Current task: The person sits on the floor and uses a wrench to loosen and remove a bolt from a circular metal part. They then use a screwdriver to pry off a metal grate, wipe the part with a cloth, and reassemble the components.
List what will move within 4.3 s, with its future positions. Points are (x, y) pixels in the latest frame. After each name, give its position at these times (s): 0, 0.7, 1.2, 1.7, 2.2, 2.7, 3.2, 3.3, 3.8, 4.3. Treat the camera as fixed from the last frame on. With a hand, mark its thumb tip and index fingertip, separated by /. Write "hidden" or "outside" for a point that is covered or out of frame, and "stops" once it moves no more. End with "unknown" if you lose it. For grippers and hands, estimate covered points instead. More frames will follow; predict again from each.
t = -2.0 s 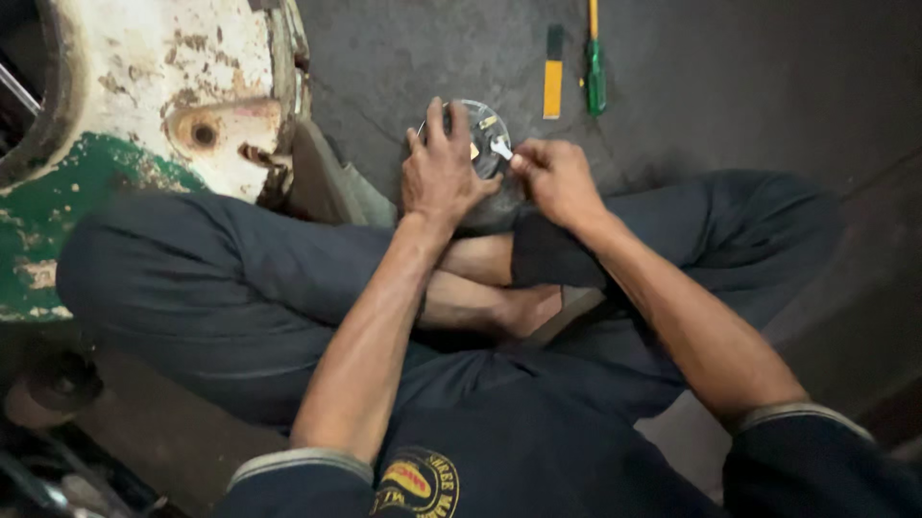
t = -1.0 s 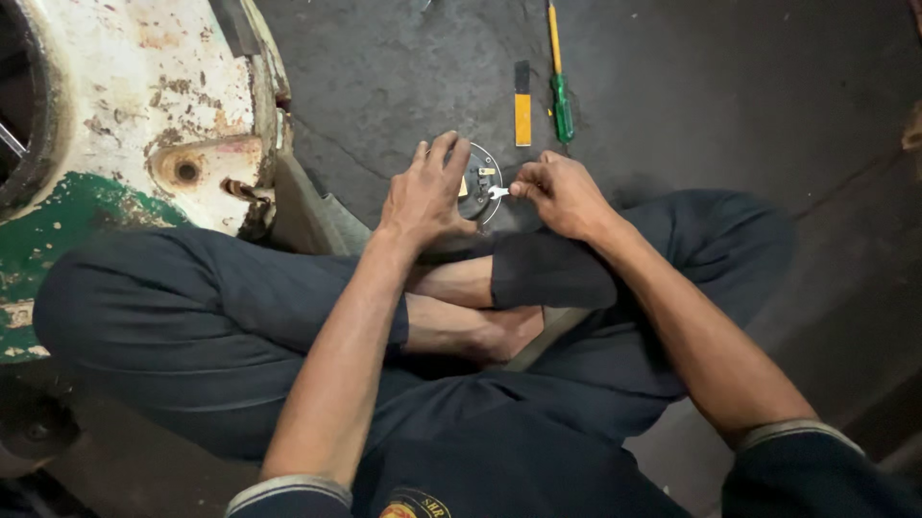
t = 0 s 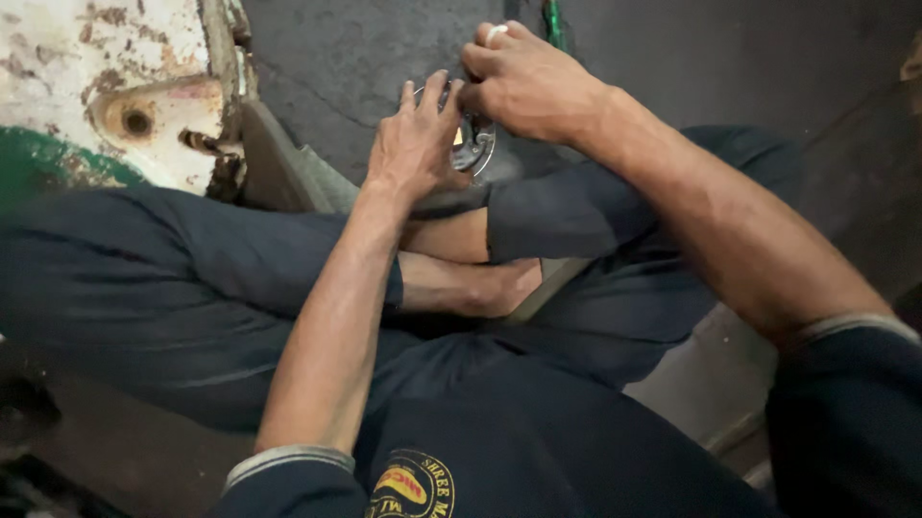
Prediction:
small silver wrench: (480, 79) (492, 108) (498, 128) (508, 123) (500, 120) stops
left hand: (461, 184)/(455, 83) (460, 177)/(456, 84) (470, 178)/(451, 81) (474, 171)/(444, 75) (475, 170)/(440, 76) (479, 166)/(441, 76) (485, 159)/(439, 75) stops
right hand: (471, 113)/(460, 97) (489, 122)/(495, 101) (506, 123)/(519, 114) (503, 147)/(524, 125) (496, 134)/(524, 122) (497, 134)/(525, 131) (511, 129)/(524, 133) (510, 129)/(523, 134) (501, 137)/(523, 138) (503, 136)/(523, 138)

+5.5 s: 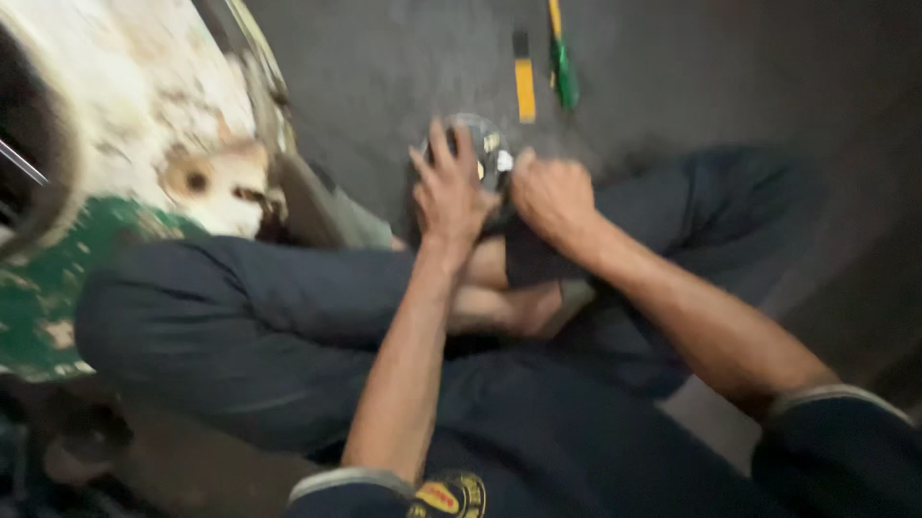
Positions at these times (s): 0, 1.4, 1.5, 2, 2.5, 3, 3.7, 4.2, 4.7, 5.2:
small silver wrench: (509, 163) (507, 140) (502, 138) (497, 142) (507, 142) stops
left hand: (498, 184)/(458, 110) (487, 202)/(469, 116) (489, 204)/(468, 115) (491, 204)/(466, 116) (491, 200)/(455, 115) (494, 195)/(457, 116) (499, 194)/(456, 121) stops
right hand: (519, 156)/(531, 160) (508, 151)/(522, 143) (520, 148)/(508, 143) (513, 145)/(511, 134) (521, 145)/(516, 137) (519, 151)/(534, 132) stops

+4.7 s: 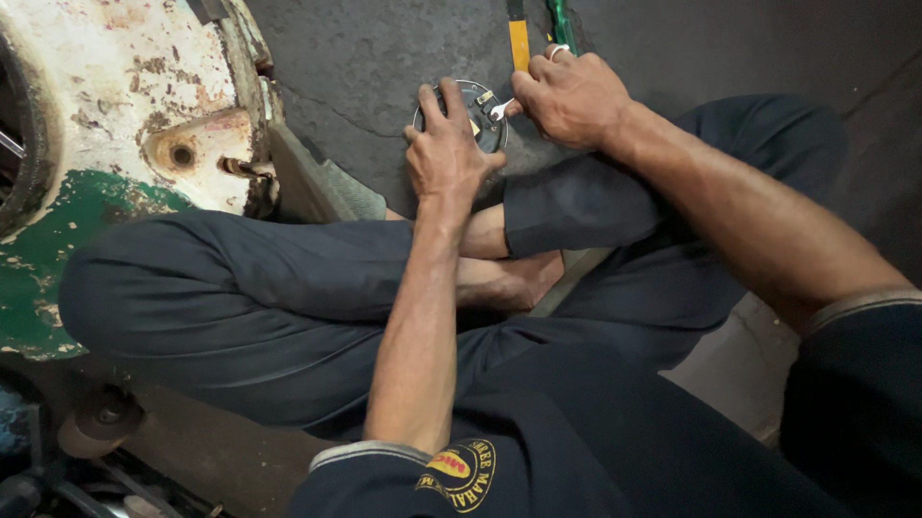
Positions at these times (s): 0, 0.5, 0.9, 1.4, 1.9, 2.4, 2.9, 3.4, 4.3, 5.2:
round metal horn with grille: (465, 121) (464, 122) (464, 121) (463, 120) (465, 121) (460, 113) (474, 116) (478, 119) (484, 93) (471, 98)
small silver wrench: (510, 104) (510, 101) (508, 100) (509, 97) (509, 98) (509, 84) (551, 35) (541, 31) (546, 26) (534, 54)
left hand: (497, 158)/(445, 81) (499, 153)/(443, 82) (504, 150)/(440, 82) (507, 140)/(438, 82) (509, 132)/(435, 83) (517, 118)/(433, 79) (511, 146)/(449, 81) (491, 169)/(486, 73) (441, 134)/(404, 136) (436, 128)/(424, 122)
right hand: (511, 113)/(530, 89) (509, 108)/(532, 85) (509, 104)/(534, 87) (511, 101)/(533, 84) (508, 102)/(534, 85) (508, 85)/(531, 72) (553, 35)/(563, 59) (548, 34)/(563, 54) (553, 26)/(564, 49) (544, 57)/(547, 52)

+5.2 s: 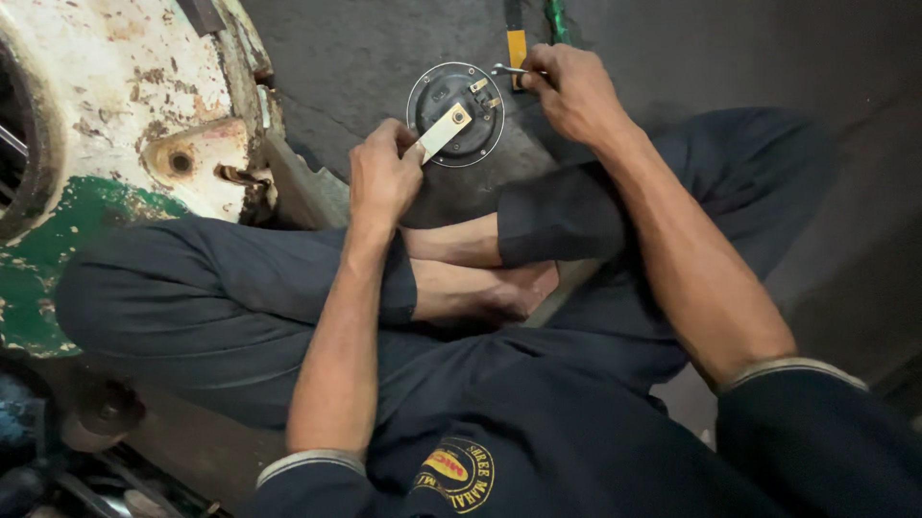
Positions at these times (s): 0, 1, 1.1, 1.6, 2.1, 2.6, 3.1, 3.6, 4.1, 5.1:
round metal horn with grille: (455, 114) (453, 102) (459, 106) (470, 117) (462, 110) (458, 115) (460, 113) (466, 111) (463, 95) (406, 130)
small silver wrench: (516, 70) (446, 129) (499, 108) (455, 165) (497, 120) (498, 116) (512, 103) (494, 127) (576, 89) (271, 67)
left hand: (420, 143)/(410, 137) (413, 121)/(429, 119) (414, 144)/(435, 141) (406, 119)/(446, 135) (423, 137)/(440, 152) (448, 135)/(439, 141) (443, 160)/(453, 142) (450, 151)/(449, 144) (455, 153)/(449, 151) (412, 161)/(418, 161)
right hand: (525, 74)/(528, 69) (482, 134)/(483, 127) (511, 170)/(507, 162) (491, 177)/(504, 181) (503, 156)/(512, 162) (514, 139)/(519, 156) (550, 133)/(545, 140) (535, 150)/(547, 164) (537, 139)/(537, 151) (399, 109)/(394, 80)

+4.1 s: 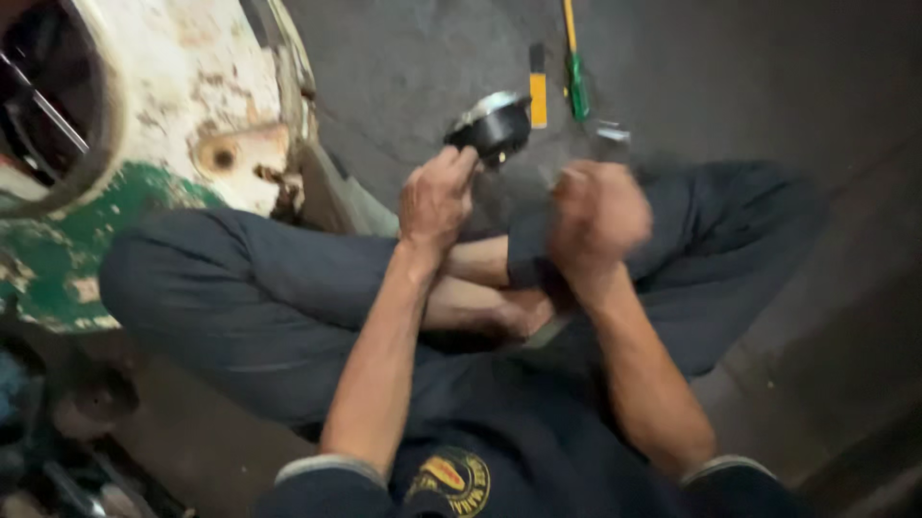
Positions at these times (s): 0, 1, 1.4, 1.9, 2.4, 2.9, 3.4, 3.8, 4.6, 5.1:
round metal horn with grille: (488, 127) (428, 153) (388, 143) (378, 157) (384, 164) (395, 161) (394, 162) (394, 162) (445, 137) (410, 161)
small silver wrench: (611, 142) (462, 26) stops
long offset ring spanner: (52, 115) (52, 115) (52, 115) (31, 156) outside outside outside (467, 240) (541, 191) (516, 198)
left hand: (473, 177)/(468, 175) (435, 180)/(440, 180) outside (30, 185)/(14, 175) outside outside unknown
right hand: (557, 176)/(555, 188) (430, 131)/(428, 104) (360, 121)/(371, 112) (353, 121)/(364, 112) (348, 121)/(360, 113) (361, 120)/(373, 111) (339, 166)/(319, 93) (499, 300)/(464, 295) (570, 249)/(531, 232) (525, 277)/(535, 221)

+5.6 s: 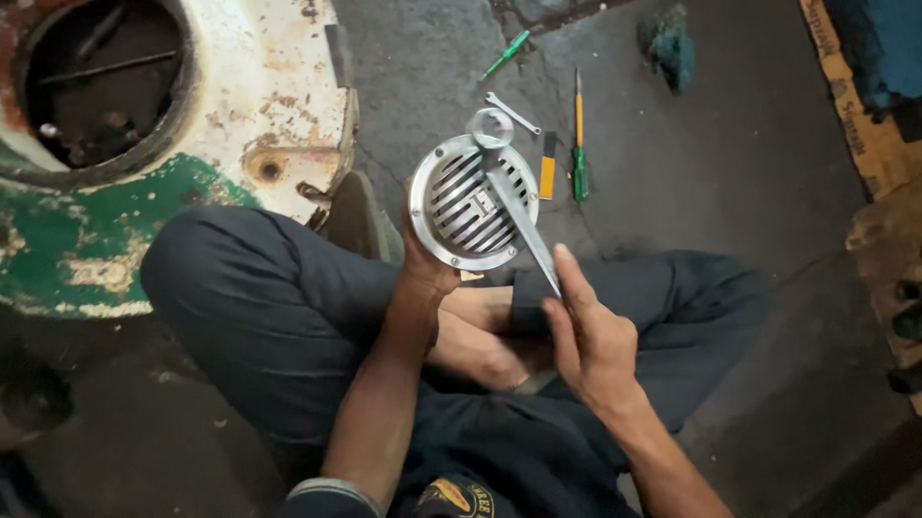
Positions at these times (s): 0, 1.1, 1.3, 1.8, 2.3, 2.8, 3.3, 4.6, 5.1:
round metal horn with grille: (473, 203) (481, 223) (484, 223) (486, 223) (467, 204) (466, 200) (468, 199) (421, 200) (429, 230)
long offset ring spanner: (537, 248) (548, 228) (566, 209) (595, 182) (617, 204) (619, 254) (628, 252) (515, 223) (475, 165)
left hand: (404, 191)/(455, 176) (436, 206)/(472, 149) (441, 209)/(479, 140) (434, 199)/(481, 150) (403, 190)/(450, 170) (405, 197)/(446, 175) (404, 194)/(445, 173) (441, 234)/(403, 187) (397, 216)/(416, 203)
right hand: (550, 303)/(566, 252) (598, 293)/(597, 240) (624, 281)/(617, 236) (642, 257)/(630, 225) (643, 279)/(610, 274) (629, 291)/(635, 278) (641, 279)/(643, 264) (550, 237)/(549, 230) (643, 143)/(656, 118)

